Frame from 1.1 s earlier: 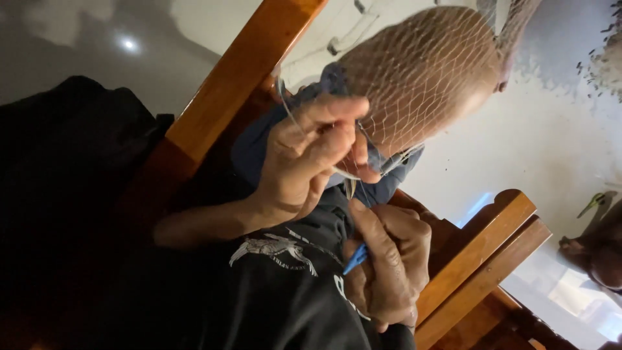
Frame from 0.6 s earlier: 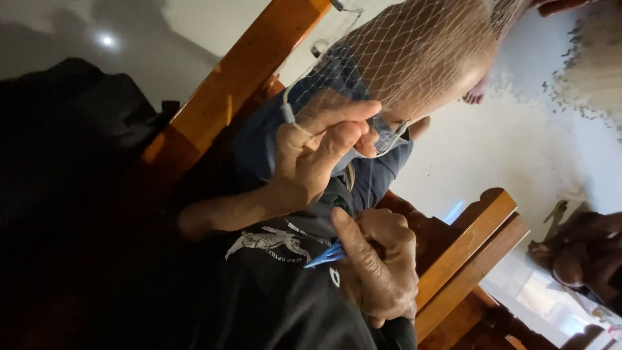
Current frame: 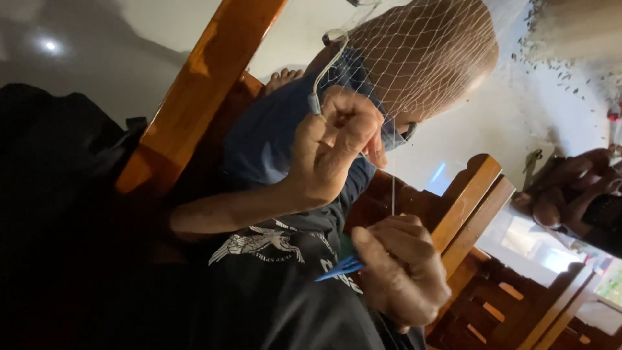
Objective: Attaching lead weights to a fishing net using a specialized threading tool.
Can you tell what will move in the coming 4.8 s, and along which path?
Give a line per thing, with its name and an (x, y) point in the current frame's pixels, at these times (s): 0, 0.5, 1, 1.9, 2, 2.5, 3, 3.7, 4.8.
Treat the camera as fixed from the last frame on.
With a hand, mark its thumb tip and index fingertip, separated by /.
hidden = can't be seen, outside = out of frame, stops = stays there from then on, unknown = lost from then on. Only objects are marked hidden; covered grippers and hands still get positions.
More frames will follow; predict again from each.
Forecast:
blue netting needle: (348, 266) (325, 252) (268, 238) (424, 133) (425, 135) (446, 127) (443, 131) (436, 154) hidden
white fishing net with lead weights: (403, 63) (419, 72) (395, 68) (396, 68) (396, 67) (405, 64) (400, 67) (411, 69) (421, 89)
left hand: (368, 121)/(373, 129) (387, 163)/(394, 154) (366, 155)/(367, 145) (362, 141)/(365, 141) (365, 143)/(370, 140) (380, 143)/(382, 144) (375, 142)/(378, 146) (399, 155)/(395, 155) (398, 148)/(400, 147)
right hand: (351, 236)/(356, 228) (336, 239)/(334, 227) (298, 237)/(286, 215) (438, 116)/(443, 127) (436, 119)/(447, 131) (449, 118)/(459, 127) (448, 118)/(460, 130) (457, 138)/(464, 145) unknown

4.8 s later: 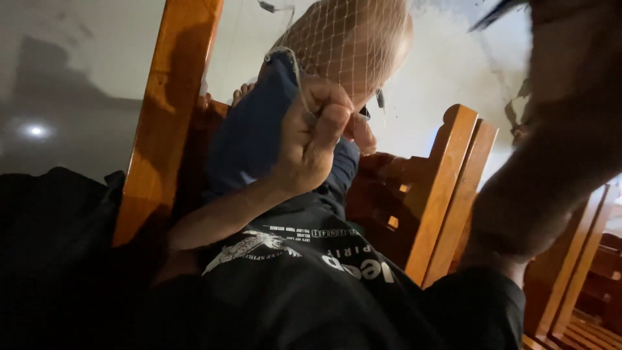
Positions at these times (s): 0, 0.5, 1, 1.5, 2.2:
blue netting needle: hidden (528, 188) (489, 213) (428, 169) (407, 174)
white fishing net with lead weights: (345, 53) (339, 51) (348, 53) (355, 50) (330, 50)
left hand: (342, 112)/(348, 112) (331, 103)/(339, 108) (332, 115)/(337, 114) (353, 103)/(355, 91) (329, 109)/(334, 87)

